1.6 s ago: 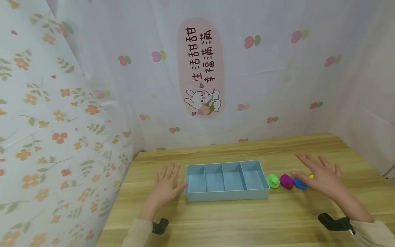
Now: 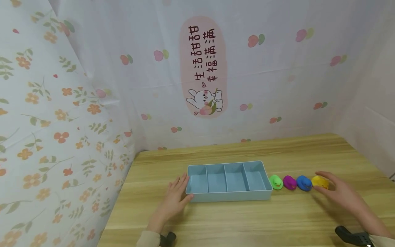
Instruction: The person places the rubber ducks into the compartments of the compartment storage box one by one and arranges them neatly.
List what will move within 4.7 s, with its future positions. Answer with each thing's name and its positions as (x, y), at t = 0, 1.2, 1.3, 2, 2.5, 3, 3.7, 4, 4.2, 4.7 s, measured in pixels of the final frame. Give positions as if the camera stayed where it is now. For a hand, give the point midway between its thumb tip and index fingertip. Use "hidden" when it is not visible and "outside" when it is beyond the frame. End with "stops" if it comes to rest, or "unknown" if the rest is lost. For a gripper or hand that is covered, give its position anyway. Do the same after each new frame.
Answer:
yellow rubber duck: (320, 183) (320, 183) (320, 183) (320, 184) (320, 181) (322, 177) (318, 175) (317, 176) (315, 176) (310, 175)
right hand: (318, 180) (324, 183) (324, 183) (325, 183) (327, 180) (330, 177) (325, 176) (324, 176) (323, 176) (317, 176)

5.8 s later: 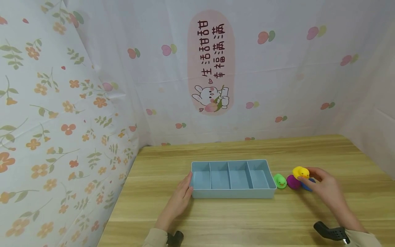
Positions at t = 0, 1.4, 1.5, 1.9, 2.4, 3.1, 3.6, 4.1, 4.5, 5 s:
yellow rubber duck: (301, 173) (286, 172) (285, 172) (283, 171) (277, 169) (272, 168) (267, 167) (263, 167) (259, 166) (253, 167)
right hand: (305, 173) (290, 172) (289, 172) (286, 171) (281, 169) (276, 168) (271, 167) (266, 167) (263, 167) (256, 167)

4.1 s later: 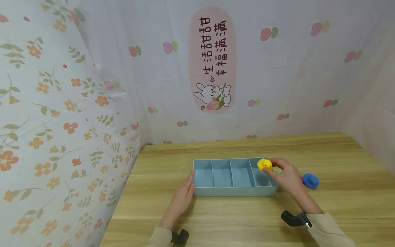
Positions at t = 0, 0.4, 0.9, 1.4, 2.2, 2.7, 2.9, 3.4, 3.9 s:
yellow rubber duck: (265, 165) (262, 164) (255, 165) (251, 165) (243, 164) (237, 162) (234, 164) (227, 166) (220, 167)
right hand: (268, 165) (265, 165) (258, 165) (254, 166) (246, 165) (239, 164) (237, 165) (230, 167) (221, 168)

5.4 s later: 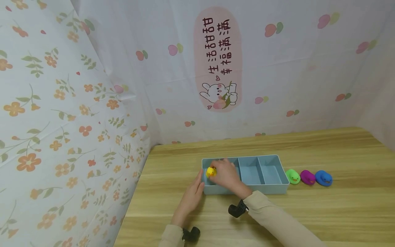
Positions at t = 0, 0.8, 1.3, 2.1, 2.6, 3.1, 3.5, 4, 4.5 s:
right hand: (212, 174) (213, 176) (213, 179) (212, 180) (212, 179) (214, 175) (214, 170) (217, 169) (225, 168)

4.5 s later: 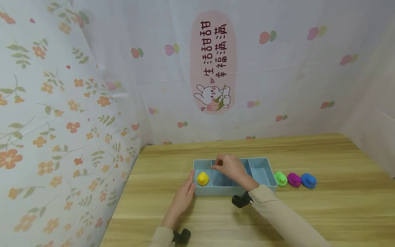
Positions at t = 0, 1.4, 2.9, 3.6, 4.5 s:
right hand: (216, 169) (230, 165) (246, 162) (257, 162) (270, 161)

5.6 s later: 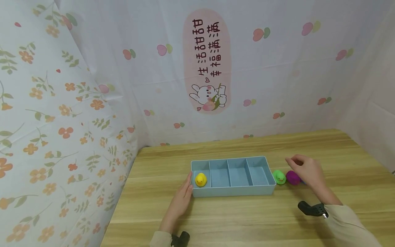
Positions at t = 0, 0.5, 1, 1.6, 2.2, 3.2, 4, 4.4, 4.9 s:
blue rubber duck: (302, 180) (302, 180) (302, 180) (308, 178) (307, 178) (310, 176) (308, 170) (303, 168) (294, 166)
right hand: (291, 161) (304, 166) (309, 170) (310, 178) (311, 180) (314, 176) (312, 171) (307, 169) (298, 166)

